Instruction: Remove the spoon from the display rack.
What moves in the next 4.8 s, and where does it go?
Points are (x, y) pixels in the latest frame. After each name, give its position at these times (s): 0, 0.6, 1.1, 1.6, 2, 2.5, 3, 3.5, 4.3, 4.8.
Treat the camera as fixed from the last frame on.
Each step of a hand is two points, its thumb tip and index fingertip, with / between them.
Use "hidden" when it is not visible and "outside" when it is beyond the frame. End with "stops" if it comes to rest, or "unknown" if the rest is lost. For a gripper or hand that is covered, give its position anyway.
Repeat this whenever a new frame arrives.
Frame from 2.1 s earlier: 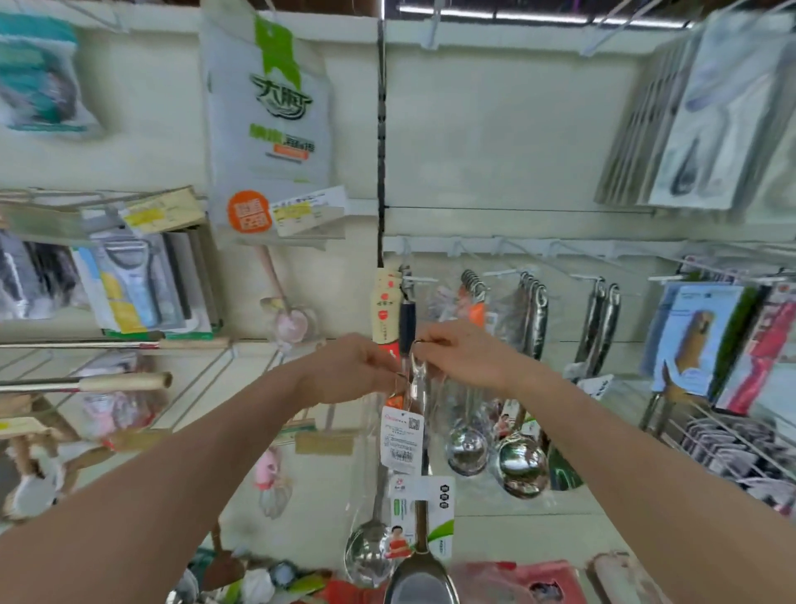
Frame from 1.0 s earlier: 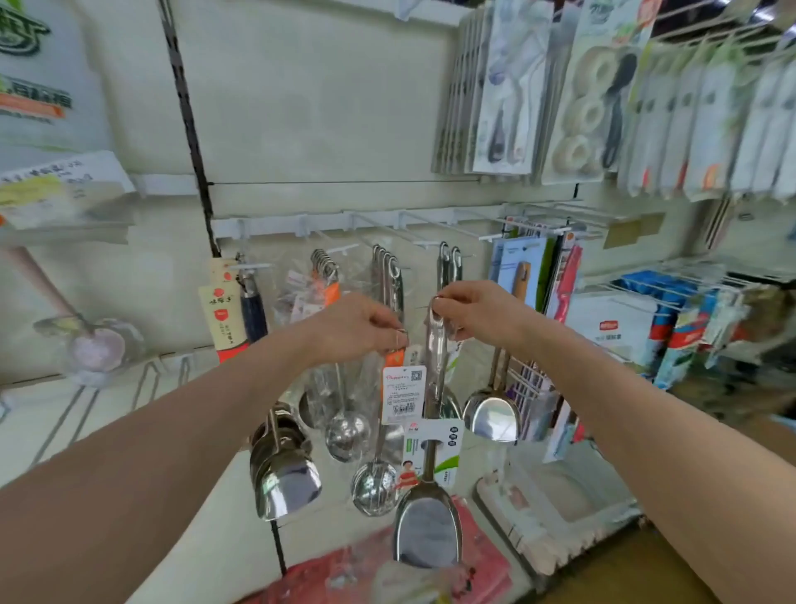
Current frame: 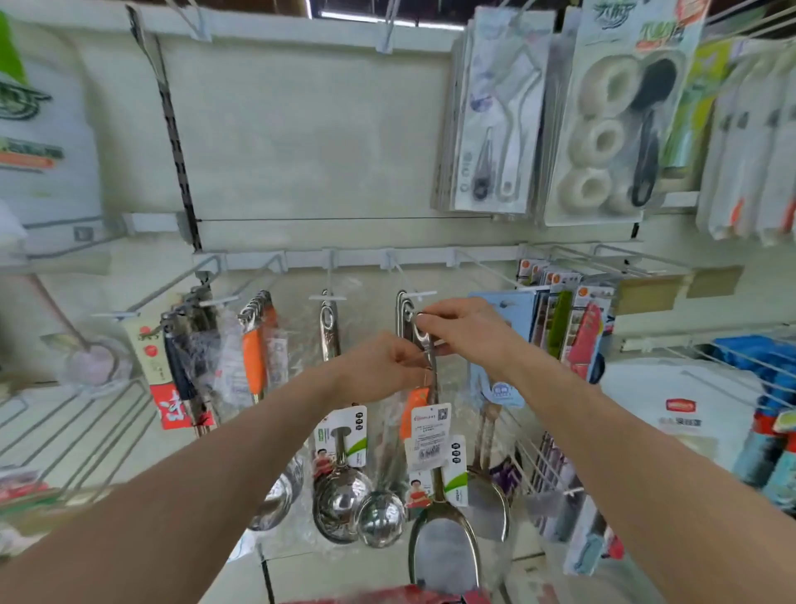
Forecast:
steel spatula with label card: (438, 467) (430, 467) (421, 460) (421, 458) (415, 421) (409, 426) stops
orange-handled ladle in plastic wrap: (397, 458) (391, 464) (383, 460) (385, 458) (374, 439) (368, 486) (325, 505) (284, 499) (272, 491) (252, 448)
left hand: (431, 374)/(419, 383) (430, 363)/(416, 375) (424, 360)/(416, 369) (424, 360)/(423, 366) (394, 360)/(398, 360) (367, 376)/(368, 377) (316, 384)/(316, 386) (257, 364)/(269, 374) (242, 354)/(248, 325) (234, 338)/(239, 344)
right hand: (418, 318)/(411, 325) (415, 313)/(415, 303) (415, 314)/(401, 310) (417, 320)/(393, 309) (410, 317)/(398, 320) (410, 330)/(418, 312) (323, 370)/(307, 376) (248, 365)/(252, 378) (243, 354)/(235, 357) (237, 323)/(233, 325)

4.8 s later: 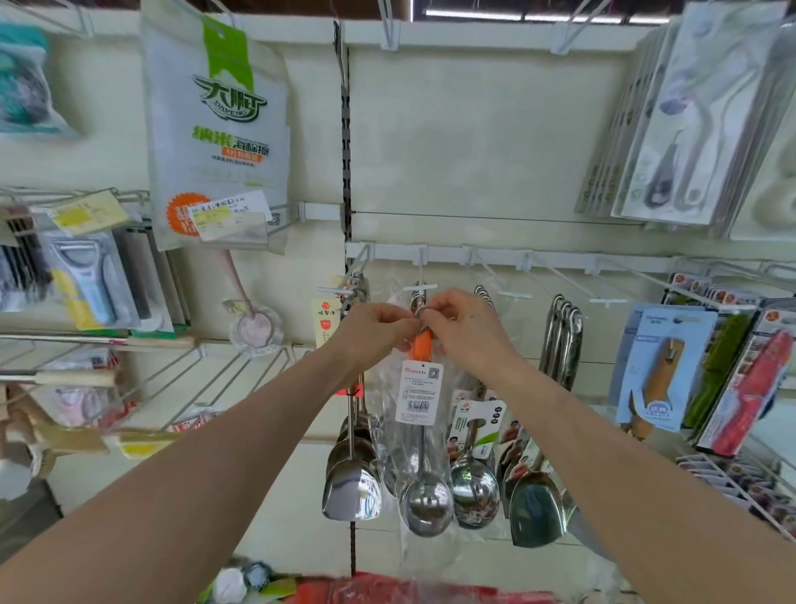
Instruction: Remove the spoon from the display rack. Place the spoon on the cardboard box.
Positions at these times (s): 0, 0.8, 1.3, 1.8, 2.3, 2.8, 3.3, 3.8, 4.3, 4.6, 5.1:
orange-handled ladle in plastic wrap: (422, 423) (418, 405) (416, 397) (411, 404) (411, 392) stops
left hand: (421, 322)/(426, 328) (412, 307)/(413, 322) (405, 312)/(408, 326) (396, 331)/(378, 311) (348, 360)/(342, 326) (72, 452)/(94, 441) outside outside outside outside outside
right hand: (424, 309)/(420, 310) (424, 302)/(420, 295) (430, 300)/(422, 293) (426, 326)/(424, 287) (400, 363)/(396, 349) (165, 449)/(177, 437) outside outside outside outside outside

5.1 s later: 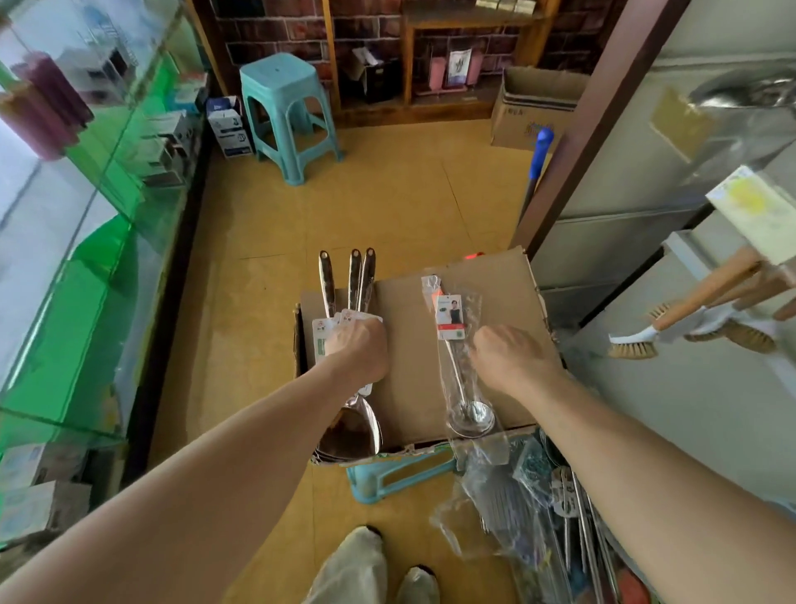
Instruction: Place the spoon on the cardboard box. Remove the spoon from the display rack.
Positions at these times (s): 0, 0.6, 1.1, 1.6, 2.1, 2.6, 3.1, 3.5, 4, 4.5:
orange-handled ladle in plastic wrap: (454, 359) (451, 354) (434, 357) (454, 344) (554, 377) outside hidden hidden hidden hidden
left hand: (368, 345)/(371, 345) (404, 326)/(407, 335) (423, 313)/(422, 316) (464, 312)/(468, 309) (585, 368)/(581, 358) outside unknown
right hand: (482, 342)/(482, 353) (441, 358)/(472, 337) (446, 362)/(441, 365) (488, 228)/(482, 238) (632, 283)/(617, 292) unknown

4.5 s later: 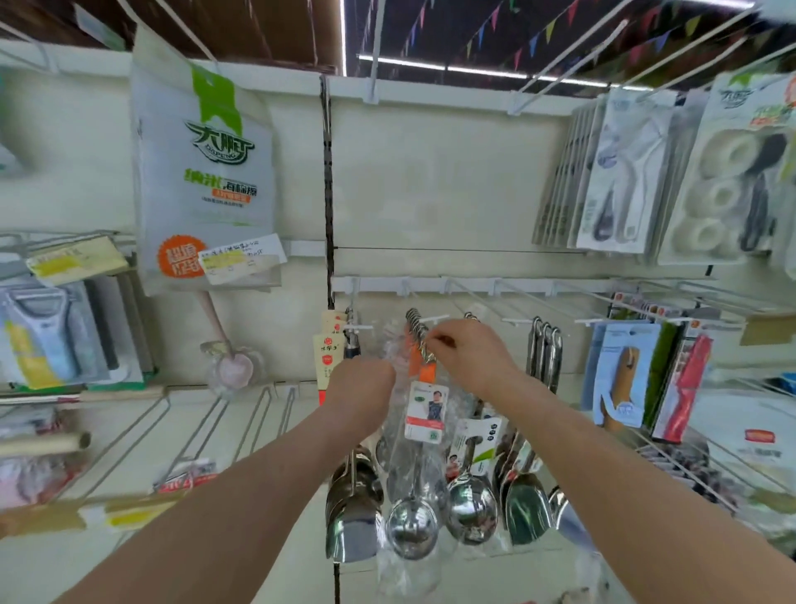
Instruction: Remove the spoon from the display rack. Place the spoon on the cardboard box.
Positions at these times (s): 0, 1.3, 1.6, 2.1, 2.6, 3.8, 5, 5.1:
orange-handled ladle in plastic wrap: (420, 448) (499, 424) (496, 421) (488, 422) (409, 505) stops
left hand: (361, 381)/(371, 395) (426, 350)/(413, 377) (418, 360)/(406, 354) (404, 371)/(400, 354) (289, 426)/(291, 412) unknown
right hand: (435, 339)/(430, 352) (430, 329)/(417, 337) (428, 334)/(421, 341) (432, 337)/(423, 336) (386, 404)/(378, 385) unknown

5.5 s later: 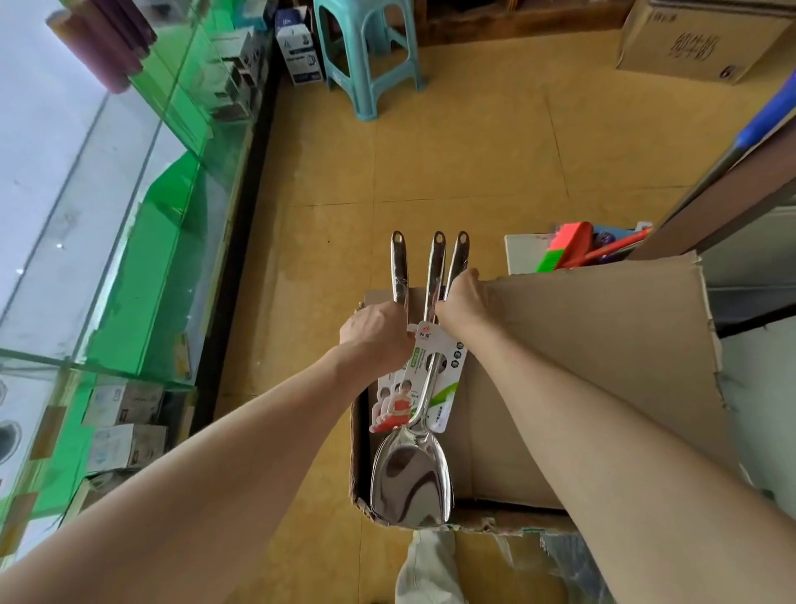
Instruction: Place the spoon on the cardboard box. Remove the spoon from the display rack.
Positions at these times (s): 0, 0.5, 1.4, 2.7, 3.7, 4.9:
steel spatula with label card: (432, 376) (495, 353) outside hidden hidden hidden
left hand: (402, 325)/(399, 327) (443, 352)/(444, 342) outside unknown
right hand: (451, 298)/(467, 281) (500, 327)/(513, 336) outside unknown

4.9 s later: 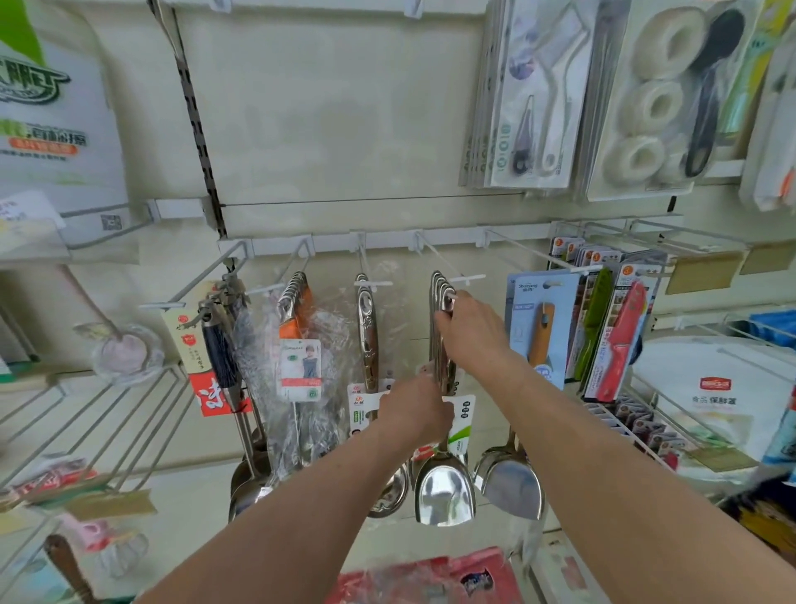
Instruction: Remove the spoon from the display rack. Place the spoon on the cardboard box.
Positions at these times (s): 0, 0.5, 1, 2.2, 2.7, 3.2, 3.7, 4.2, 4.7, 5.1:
left hand: (444, 397)/(431, 404) (393, 424)/(385, 427) (179, 483)/(177, 483) unknown
right hand: (442, 306)/(452, 308) (458, 371)/(456, 370) (254, 442)/(260, 436) unknown

